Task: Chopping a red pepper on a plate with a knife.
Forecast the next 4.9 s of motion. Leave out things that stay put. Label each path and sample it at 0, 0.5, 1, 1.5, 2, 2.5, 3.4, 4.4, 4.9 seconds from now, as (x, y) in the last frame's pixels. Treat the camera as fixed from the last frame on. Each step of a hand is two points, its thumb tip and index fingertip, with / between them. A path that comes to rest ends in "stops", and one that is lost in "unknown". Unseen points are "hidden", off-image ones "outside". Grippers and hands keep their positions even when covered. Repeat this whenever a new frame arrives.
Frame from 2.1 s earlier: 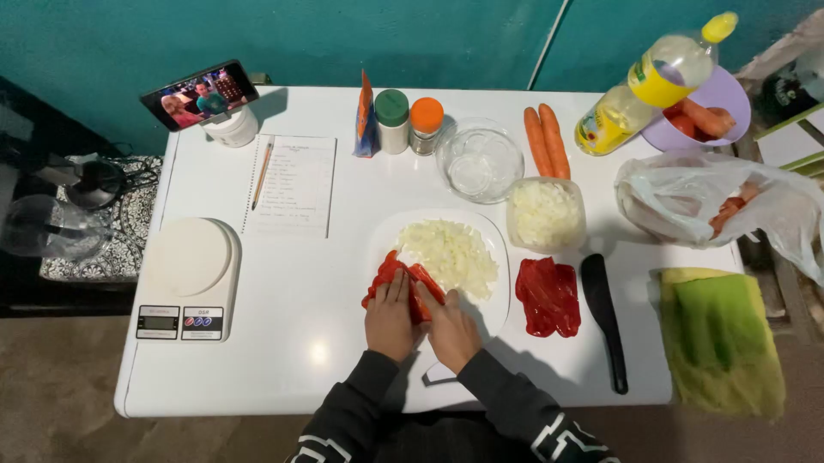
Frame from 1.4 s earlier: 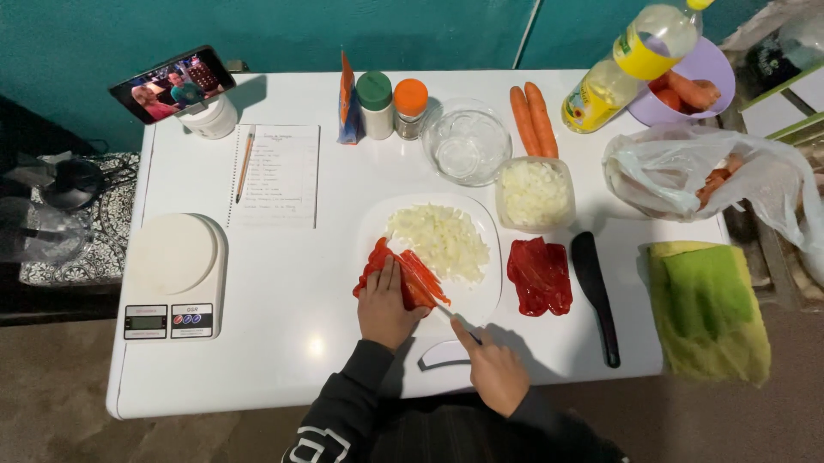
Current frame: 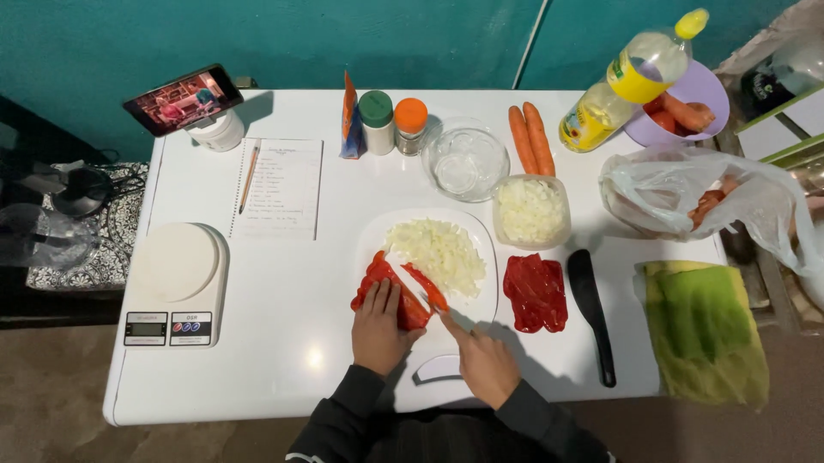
small kitchen knife: (434, 309) (442, 322) (456, 321) (447, 312) (409, 287) (407, 281) (414, 281) (456, 325) (424, 298)
flat piece of red pepper: (390, 292) (395, 297) (393, 299) (409, 304) stops
left hand: (423, 337)/(394, 285) (409, 314)/(388, 277) (372, 294)/(364, 281) (392, 306)/(380, 272) (412, 323)/(389, 275) stops
right hand: (468, 348)/(449, 310) (480, 370)/(457, 331) (494, 366)/(473, 326) (472, 350)/(455, 306) (425, 320)/(415, 285) (426, 308)/(411, 277) (436, 313)/(419, 279) (498, 374)/(471, 333) (453, 326)/(433, 294)

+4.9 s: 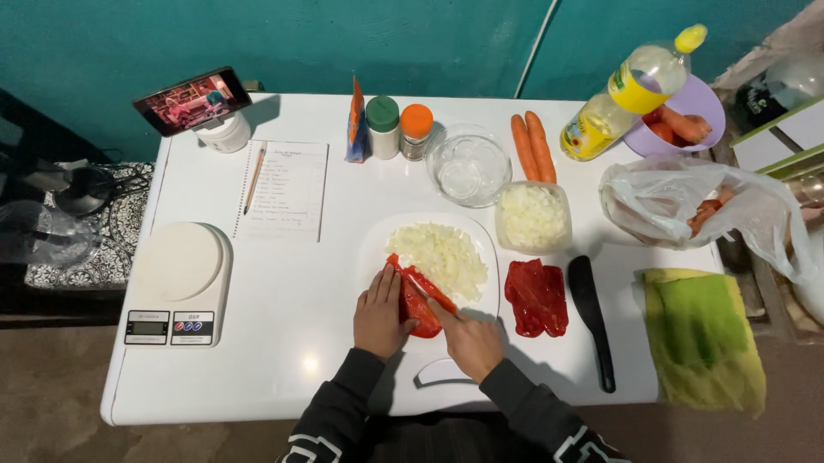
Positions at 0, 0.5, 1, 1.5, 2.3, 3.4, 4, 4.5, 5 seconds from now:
small kitchen knife: (429, 300) (421, 290) (413, 281) (415, 284) (422, 284) (421, 277) (438, 310) (444, 319) (413, 285)
left hand: (416, 328)/(396, 274) (415, 324)/(402, 282) (415, 324)/(400, 279) (415, 321)/(399, 278) (418, 327)/(398, 279) (417, 325)/(397, 277) (411, 313)/(406, 279) (414, 326)/(406, 291) (411, 305)/(402, 292)
right hand: (456, 328)/(437, 296) (444, 316)/(428, 288) (430, 305)/(418, 277) (438, 321)/(421, 284) (448, 317)/(429, 279) (438, 300)/(423, 268) (469, 344)/(450, 311) (474, 359)/(454, 317) (430, 312)/(417, 283)

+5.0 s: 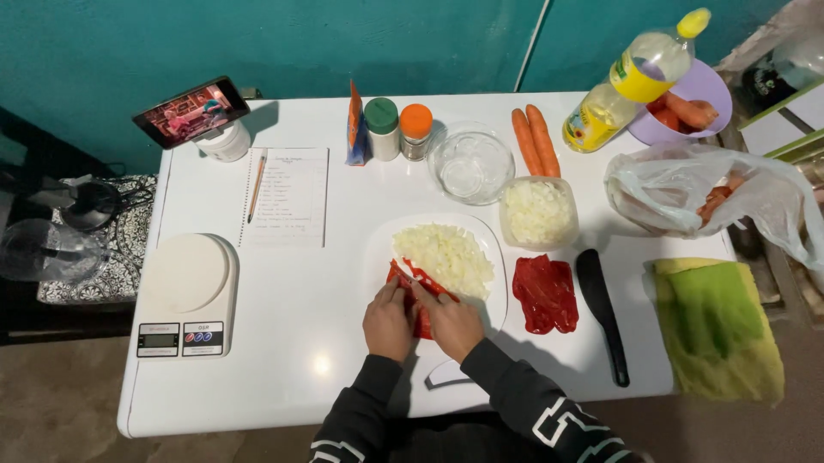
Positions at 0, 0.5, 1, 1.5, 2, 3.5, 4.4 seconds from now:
small kitchen knife: (415, 284) (417, 289) (430, 300) (447, 317) (445, 316) (449, 323) (434, 297)
left hand: (414, 305)/(404, 292) (410, 303)/(404, 294) (413, 306)/(403, 292) (413, 305)/(401, 290) (442, 338)/(433, 326) (439, 337)/(433, 327) (424, 324)/(417, 309)
right hand: (433, 310)/(419, 282) (436, 318)/(420, 285) (453, 333)/(432, 300) (469, 345)/(447, 308) (473, 356)/(451, 316) (483, 362)/(460, 325) (459, 325)/(436, 294)

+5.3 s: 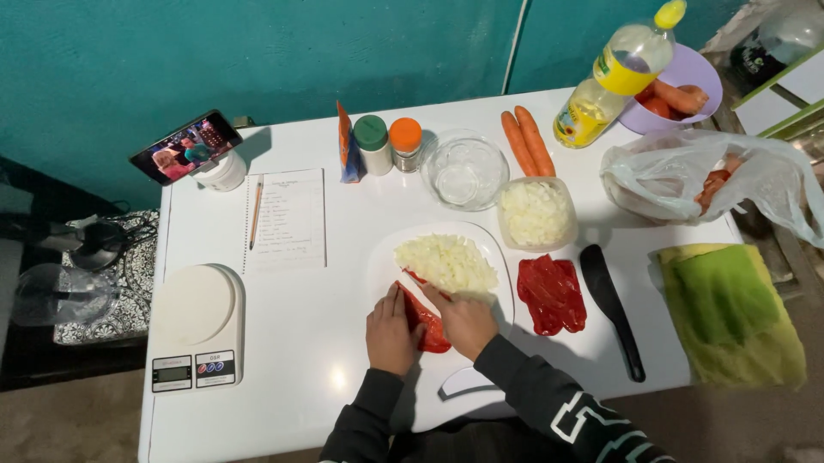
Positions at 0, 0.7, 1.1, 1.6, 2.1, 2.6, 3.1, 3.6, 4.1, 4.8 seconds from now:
small kitchen knife: (424, 286) (433, 308) (422, 297) (445, 313) (446, 312) (439, 307) (470, 332) (449, 306) (422, 297) (439, 316)
left hand: (422, 330)/(398, 289) (429, 324)/(407, 292) (422, 334)/(411, 294) (417, 338)/(409, 296) (417, 333)/(408, 296) (450, 341)/(444, 329) (446, 344)/(442, 331) (446, 353)/(439, 341) (425, 324)/(410, 298) (434, 328)/(412, 298)
right hand: (449, 317)/(429, 283) (459, 341)/(440, 303) (449, 332)/(430, 296) (473, 345)/(447, 307) (477, 352)/(453, 313) (468, 340)/(446, 306) (512, 368)/(483, 333) (477, 342)/(451, 306) (447, 332)/(426, 298) (472, 356)/(448, 317)

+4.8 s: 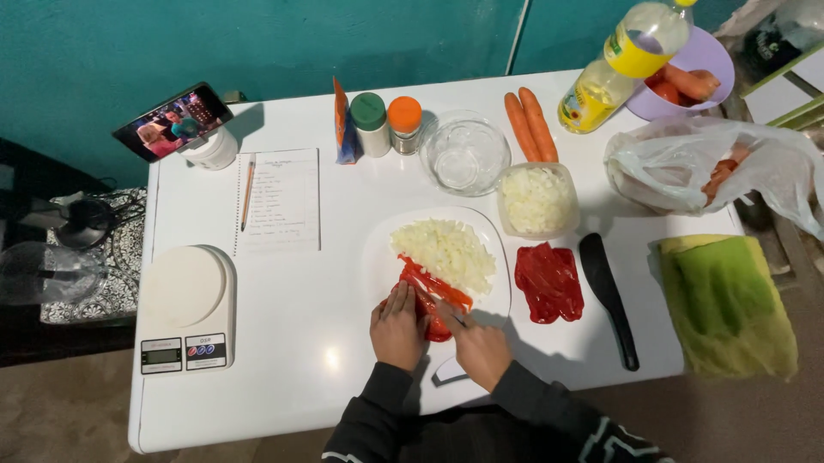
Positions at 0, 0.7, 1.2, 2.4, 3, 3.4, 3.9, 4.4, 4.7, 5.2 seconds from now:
small kitchen knife: (436, 304) (456, 326) (466, 336) (455, 323) (450, 315) (435, 303) (428, 300) (467, 324) (431, 302) (450, 318)
left hand: (432, 315)/(409, 284) (429, 319)/(407, 288) (458, 349)/(427, 303) (448, 339)/(426, 307) (421, 327)/(413, 301) (429, 332)/(413, 296) stops
right hand: (469, 344)/(446, 305) (491, 374)/(466, 329) (498, 382)/(477, 334) (491, 369)/(471, 326) (488, 356)/(461, 322) (461, 341)/(439, 301) (455, 330)/(433, 293) (505, 366)/(473, 329) (456, 336)/(431, 302) (482, 355)/(454, 313)

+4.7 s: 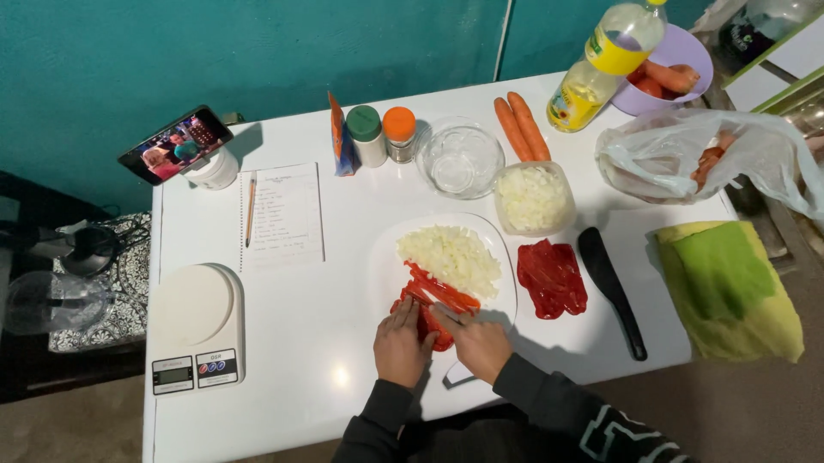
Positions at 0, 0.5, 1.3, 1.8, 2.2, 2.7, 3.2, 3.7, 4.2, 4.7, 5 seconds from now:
small kitchen knife: (435, 305) (456, 320) (426, 306) (472, 330) (436, 317) (455, 321) (453, 323) (451, 323) (454, 322) (446, 322) (481, 334)
right hand: (462, 338)/(436, 305) (489, 355)/(459, 314) (457, 334)/(427, 305) (517, 361)/(478, 327) (470, 342)/(440, 313) (490, 349)/(454, 316) (493, 349)/(459, 319) (483, 345)/(448, 314) (493, 353)/(457, 322) (481, 346)/(446, 316) (525, 361)/(485, 330)

